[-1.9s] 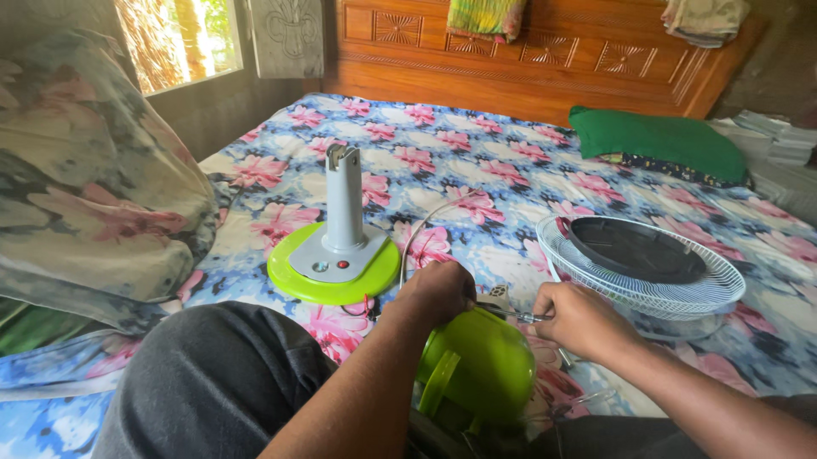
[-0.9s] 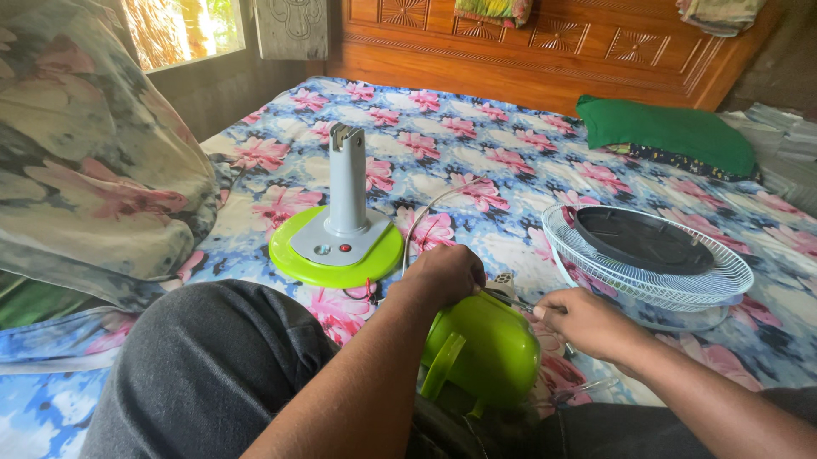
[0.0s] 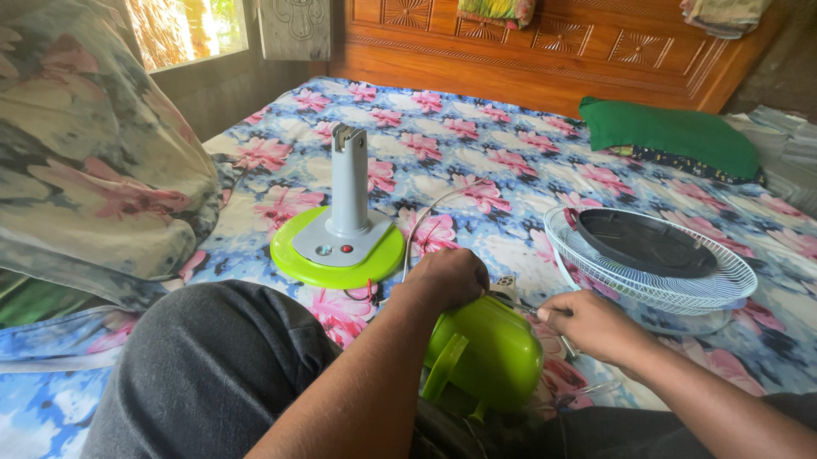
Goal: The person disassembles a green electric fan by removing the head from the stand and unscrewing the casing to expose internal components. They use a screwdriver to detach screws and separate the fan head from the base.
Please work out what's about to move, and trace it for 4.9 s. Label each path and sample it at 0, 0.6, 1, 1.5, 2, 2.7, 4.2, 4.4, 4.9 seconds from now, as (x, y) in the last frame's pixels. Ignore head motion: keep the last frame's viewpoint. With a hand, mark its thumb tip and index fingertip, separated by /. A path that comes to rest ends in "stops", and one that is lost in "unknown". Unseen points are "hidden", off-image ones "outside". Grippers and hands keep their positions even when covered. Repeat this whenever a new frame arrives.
metal screwdriver: (529, 307) (527, 304) (527, 304) (526, 305) (513, 272) (571, 289) (560, 367) (570, 361) (574, 355)
green plastic motor casing: (485, 349) (483, 349) (483, 348) (485, 349) (482, 348) (481, 345) (498, 319) (509, 316) (512, 308)
left hand: (476, 294)/(484, 289) (473, 293)/(482, 289) (471, 293)/(476, 285) (467, 292)/(476, 286) (462, 282)/(475, 272) (457, 279)/(456, 276) (474, 254)/(482, 281) (485, 258)/(492, 285) (469, 250)/(481, 271)
right hand: (538, 315)/(541, 320) (543, 315)/(542, 312) (532, 317)/(549, 308) (535, 315)/(541, 307) (506, 296)/(504, 291) (566, 315)/(573, 321) (546, 301)/(515, 334) (554, 294)/(521, 338) (553, 299)/(527, 341)

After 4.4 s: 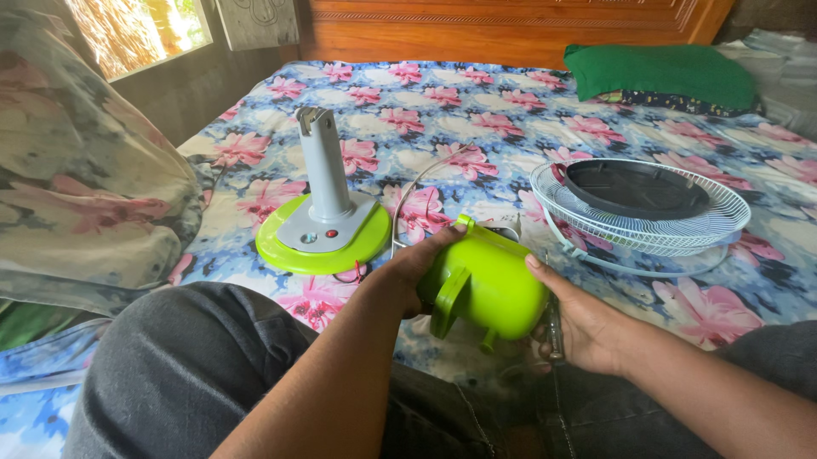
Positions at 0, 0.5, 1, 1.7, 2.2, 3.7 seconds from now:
metal screwdriver: (554, 319) (559, 312) (561, 297) (561, 290) (612, 300) (576, 190)
green plastic motor casing: (492, 282) (494, 273) (494, 260) (495, 265) (534, 266) hidden
fan motor assembly with green plate: (435, 256) (431, 256) (430, 246) (433, 233) (423, 217) (496, 239)
left hand: (461, 226)/(473, 253) (445, 221)/(460, 240) (442, 207)/(429, 230) (431, 201)/(426, 225) (389, 193)/(395, 205) (436, 191)/(501, 208)
right hand: (531, 255)/(506, 302) (532, 259)/(513, 304) (526, 250)/(548, 257) (529, 264)/(560, 258) (584, 256)/(569, 248) (571, 184)/(559, 186)

